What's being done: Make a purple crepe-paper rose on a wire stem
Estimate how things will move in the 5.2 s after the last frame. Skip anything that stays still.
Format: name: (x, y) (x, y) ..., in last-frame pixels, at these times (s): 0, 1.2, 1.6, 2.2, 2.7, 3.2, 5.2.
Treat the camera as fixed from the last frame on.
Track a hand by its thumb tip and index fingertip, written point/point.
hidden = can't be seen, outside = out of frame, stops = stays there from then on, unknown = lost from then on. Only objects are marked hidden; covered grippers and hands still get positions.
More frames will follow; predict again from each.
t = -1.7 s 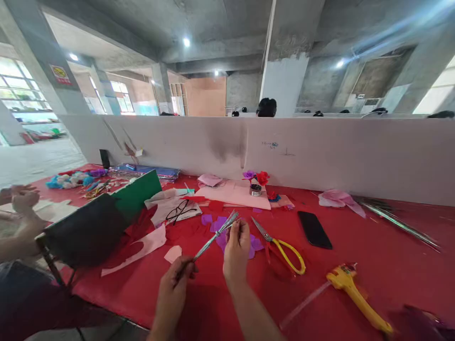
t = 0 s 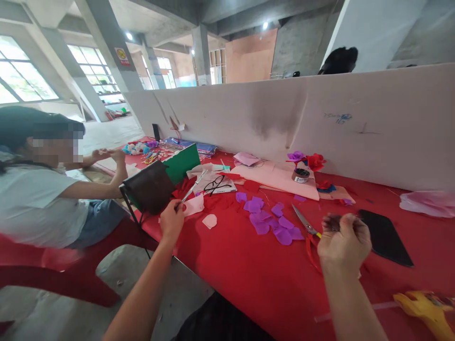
single thin wire stem: hidden (282, 220) (270, 220) (283, 212) (294, 205) (274, 206) (263, 197)
left hand: (181, 206)/(183, 202) (275, 228)/(276, 231) (255, 224)/(258, 228) (193, 187)/(194, 181) (296, 211)/(295, 208) (278, 199)/(274, 200) (269, 202)/(266, 197)
right hand: (345, 209)/(349, 219) (289, 213)/(289, 216) (289, 215)/(288, 214) (310, 207)/(324, 213) (297, 210)/(293, 212) (286, 222)/(284, 224) unknown

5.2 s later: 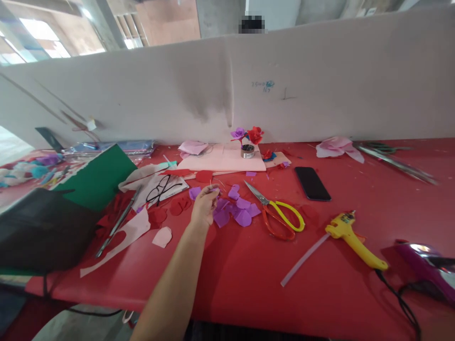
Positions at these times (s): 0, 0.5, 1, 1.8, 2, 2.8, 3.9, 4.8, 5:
single thin wire stem: (215, 189) (217, 189) (220, 188) (225, 186) (227, 188) hidden hidden hidden hidden
yellow hot glue gun: (348, 233) (348, 233) (348, 233) (348, 233) (355, 232) (392, 188) (378, 195) stops
left hand: (221, 192)/(218, 188) (222, 194)/(220, 188) (244, 207)/(244, 202) (228, 193)/(227, 195) (231, 195)/(230, 195) (240, 205)/(243, 205) (236, 202)/(240, 203) (232, 199)/(236, 199) (232, 199)/(235, 199)

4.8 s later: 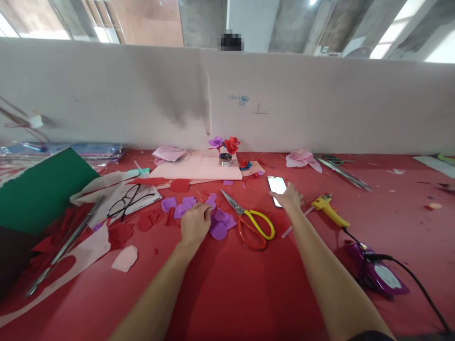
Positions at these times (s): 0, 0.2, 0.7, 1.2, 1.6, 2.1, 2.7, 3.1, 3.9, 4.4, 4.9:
single thin wire stem: hidden hidden hidden (227, 209) (230, 213) (236, 217) (238, 215) (240, 221) stops
left hand: (207, 209)/(211, 209) (207, 210)/(211, 208) (214, 210)/(214, 203) (219, 214)/(227, 210) (228, 218)/(232, 223) (236, 220)/(236, 225) (238, 221)/(243, 223) (243, 230)/(243, 229) (239, 229)/(240, 231) stops
right hand: (271, 192)/(289, 183) (276, 188)/(288, 183) (316, 193)/(308, 196) (235, 210)/(233, 206) (233, 212)/(232, 214) (241, 208)/(242, 211) (244, 205)/(245, 207) (245, 204)/(246, 207) (239, 209)/(241, 209) (242, 205)/(242, 206) (244, 203)/(243, 205)

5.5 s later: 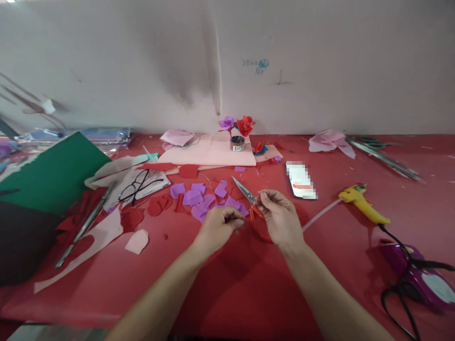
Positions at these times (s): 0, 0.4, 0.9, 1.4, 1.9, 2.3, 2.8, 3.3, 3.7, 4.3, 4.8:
single thin wire stem: (247, 215) (244, 209) (239, 203) (227, 204) (222, 191) (221, 188) (195, 183) (191, 179) (200, 179) (229, 202) (230, 204)
purple crepe-paper petal: (223, 185) (223, 185) (223, 185) (223, 185) (223, 185) (223, 185) (223, 185) (223, 185) (221, 178) (238, 205) (240, 204)
left hand: (241, 223)/(245, 225) (242, 215)/(241, 221) (241, 208)/(239, 204) (231, 207)/(229, 211) (228, 197)/(228, 191) (222, 193)/(226, 188) (199, 185)/(199, 183) (196, 186)/(196, 182) (203, 187)/(207, 183) (236, 206)/(240, 202) (237, 208)/(235, 209)
right hand: (260, 193)/(262, 194) (255, 196)/(256, 197) (239, 207)/(239, 208) (234, 216)/(234, 218) (268, 204)/(266, 209) (253, 203)/(252, 201) (241, 206)/(239, 203) (230, 184)/(227, 185) (224, 179)/(223, 179) (238, 208)/(241, 196) (243, 206)/(244, 194)

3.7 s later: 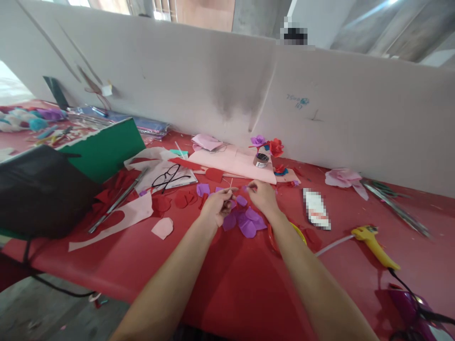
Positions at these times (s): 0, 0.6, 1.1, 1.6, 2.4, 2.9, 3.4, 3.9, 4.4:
single thin wire stem: (231, 185) (258, 212) (259, 213) (260, 214) (255, 214) (251, 258) (246, 265) (251, 304) (252, 305)
yellow hot glue gun: (370, 241) (370, 241) (370, 241) (370, 241) hidden hidden (399, 290) (300, 293) (294, 292)
purple crepe-paper petal: (245, 189) (267, 216) (269, 215) (269, 215) (265, 218) (261, 264) (257, 272) stops
left hand: (233, 192)/(236, 190) (266, 216)/(266, 214) (267, 219)/(263, 219) (262, 220)/(265, 218) (260, 220)/(262, 215) (252, 262)/(262, 266) (245, 271)/(248, 262) (251, 305)/(251, 280) (253, 305)/(251, 280)
right hand: (249, 189)/(247, 189) (267, 219)/(268, 209) (273, 218)/(272, 207) (272, 218)/(273, 207) unknown

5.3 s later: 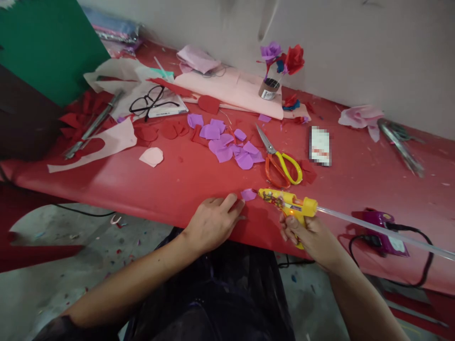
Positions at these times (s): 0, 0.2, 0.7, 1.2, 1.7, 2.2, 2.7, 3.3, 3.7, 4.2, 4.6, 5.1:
single thin wire stem: (242, 218) (241, 218) (241, 217) (241, 218) (241, 217) (240, 218) (239, 213) (237, 205) (236, 199) (234, 192) (222, 185) (217, 180)
yellow hot glue gun: (292, 206) (287, 207) (285, 208) (292, 210) (286, 213) (320, 193) (346, 178) (352, 184) stops
purple crepe-paper petal: (248, 194) (248, 194) (249, 195) (249, 196) (248, 194) (246, 195) (259, 186) stops
scissors with yellow and red handles: (279, 157) (279, 157) (279, 157) (279, 157) (279, 157) (279, 157) (279, 157) (282, 151) (272, 121) (276, 127) stops
left hand: (241, 217)/(242, 202) (241, 217)/(242, 202) (242, 217)/(242, 202) (241, 217)/(242, 202) (242, 218)/(243, 202) (239, 216)/(242, 201) (236, 211)/(240, 197) (232, 208)/(238, 197) (232, 209)/(240, 197) (229, 199)/(232, 191) (220, 192)/(227, 186) (215, 188)/(222, 177)
right hand: (284, 214)/(284, 232) (280, 218)/(279, 232) (278, 217)/(284, 237) (285, 219)/(293, 240) (277, 224)/(286, 246) unknown

